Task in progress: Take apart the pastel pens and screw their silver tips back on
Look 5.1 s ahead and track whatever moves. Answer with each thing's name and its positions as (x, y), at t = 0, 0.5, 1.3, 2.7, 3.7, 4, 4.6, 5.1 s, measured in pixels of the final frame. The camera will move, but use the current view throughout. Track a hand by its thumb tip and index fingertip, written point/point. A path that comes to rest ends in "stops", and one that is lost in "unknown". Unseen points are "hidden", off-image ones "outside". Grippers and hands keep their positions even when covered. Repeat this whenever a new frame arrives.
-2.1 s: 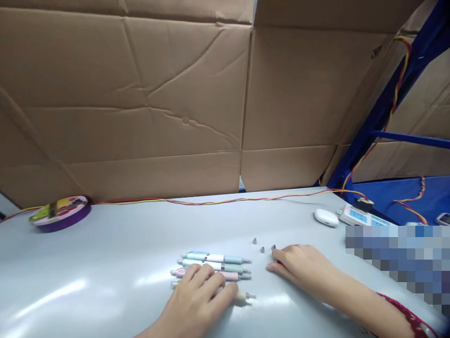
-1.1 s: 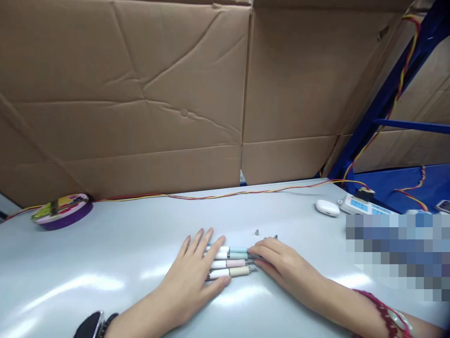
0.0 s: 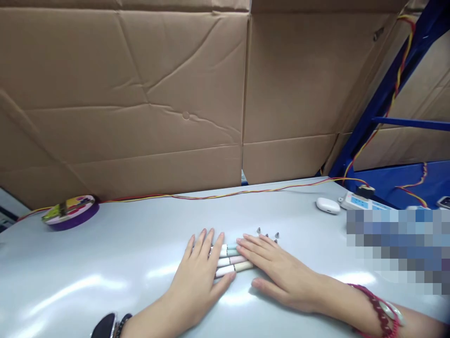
cream pen: (226, 269) (221, 257) (226, 262) (237, 274) (239, 276) (239, 278) (239, 279) (240, 282)
pink pen: (225, 261) (218, 249) stops
mint green pen: (224, 253) (218, 243) stops
light blue pen: (224, 247) (217, 238) stops
silver pen tip: (276, 241) (276, 241) (270, 247) (266, 265) (265, 267) (266, 270) (267, 272) (267, 275)
left hand: (231, 272)/(225, 236) (223, 257)/(219, 227) (225, 261)/(224, 263) (234, 275)/(237, 281) (234, 276)/(238, 280) (234, 279)/(238, 283) (233, 279)/(237, 285) (236, 284)/(237, 290)
right hand: (254, 288)/(236, 251) (281, 229)/(276, 229) (277, 249)/(273, 255) (265, 265)/(266, 270) (270, 269)/(261, 267) (268, 280)/(262, 270) (267, 273)/(264, 273) (270, 278)/(271, 282)

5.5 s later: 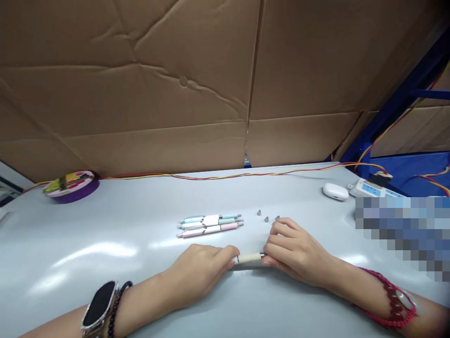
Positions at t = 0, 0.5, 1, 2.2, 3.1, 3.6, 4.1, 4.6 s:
cream pen: (236, 259) (236, 258) (237, 258) (253, 257) (257, 208) stops
pink pen: (211, 229) (211, 229) (211, 229) (211, 229) (215, 231) (227, 251) (231, 256) (236, 261)
silver pen tip: (263, 255) (264, 255) (266, 253) (287, 240) hidden hidden (284, 215) (284, 215)
silver pen tip: (277, 218) (277, 218) (277, 218) (277, 218) hidden hidden (265, 248) (259, 256)
left hand: (231, 259)/(233, 264) (232, 259)/(234, 264) (222, 256)/(238, 254) (233, 298)/(240, 298) (216, 244)/(233, 229) (225, 253)/(238, 248) (232, 262)/(240, 253) (233, 263)/(238, 261)
right hand: (266, 260)/(270, 259) (266, 261)/(266, 258) (255, 259)/(263, 268) (266, 246)/(271, 246) (276, 211)/(276, 214) (275, 223)/(275, 229) (270, 252)/(267, 251) (263, 261)/(258, 257)

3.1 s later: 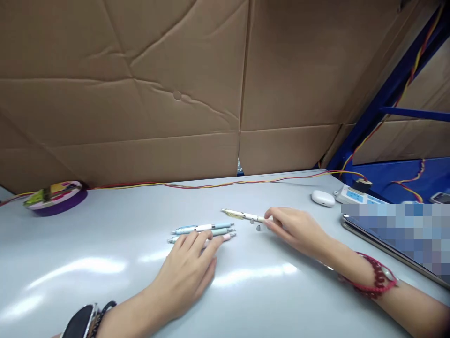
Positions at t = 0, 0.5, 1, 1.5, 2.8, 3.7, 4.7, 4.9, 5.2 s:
pink pen: (208, 241) (219, 263) (224, 267) (229, 272) (229, 273) (231, 279) (231, 276) stops
silver pen tip: hidden hidden (257, 258) (252, 267) (249, 272) stops
left hand: (209, 255)/(227, 239) (218, 264)/(231, 259) (225, 274)/(233, 264) (226, 275)/(231, 273) (228, 275)/(227, 280) (228, 280)/(226, 285) (229, 277)/(223, 284) stops
right hand: (268, 219)/(268, 222) (267, 232)/(267, 238) (262, 262)/(259, 261) (256, 271)/(250, 267) (254, 276)/(248, 272) (249, 284)/(258, 283) (252, 278)/(247, 274) (250, 284)/(256, 281) (251, 283)/(252, 280)

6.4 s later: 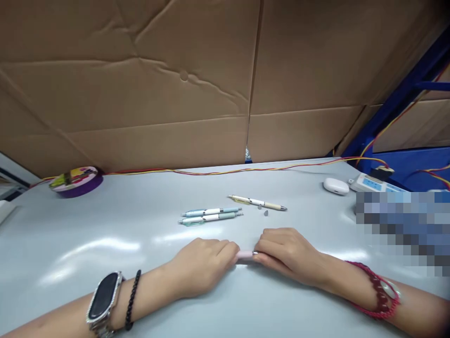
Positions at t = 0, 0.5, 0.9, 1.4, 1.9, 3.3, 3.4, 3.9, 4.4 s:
pink pen: (238, 255) (237, 254) (239, 254) (238, 255) (238, 253) (244, 254) (243, 251) (240, 261) (238, 275)
silver pen tip: (255, 253) (255, 252) (257, 252) (254, 254) (255, 252) (277, 246) (275, 242) (274, 253) hidden
left hand: (230, 257)/(227, 265) (228, 256)/(226, 266) (228, 257)/(226, 264) (228, 257)/(226, 265) (228, 256)/(226, 265) (230, 319)/(240, 281) (226, 328)/(237, 285) (220, 299)/(217, 288) (227, 298)/(211, 295)
right hand: (258, 259)/(262, 260) (256, 258)/(256, 254) (255, 263)/(254, 253) (257, 260)/(258, 260) (253, 257)/(258, 259) (259, 249)/(260, 249) (261, 247)/(261, 249) (256, 260)/(257, 261) (258, 277)/(257, 276)

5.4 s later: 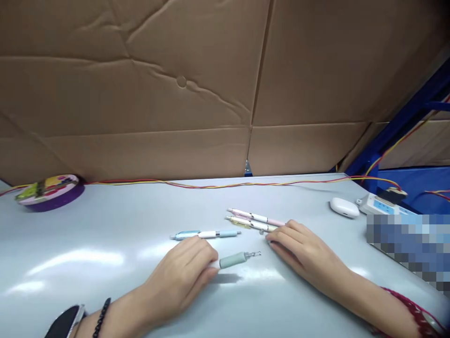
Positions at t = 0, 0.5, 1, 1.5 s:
mint green pen: (218, 265) (226, 272) stops
silver pen tip: (268, 256) (266, 265) (262, 270) (256, 269)
left hand: (212, 265)/(213, 269) (220, 276)/(223, 277) stops
right hand: (275, 246)/(267, 244) (272, 267)/(269, 268) (269, 269)/(267, 274) (257, 271)/(250, 267)

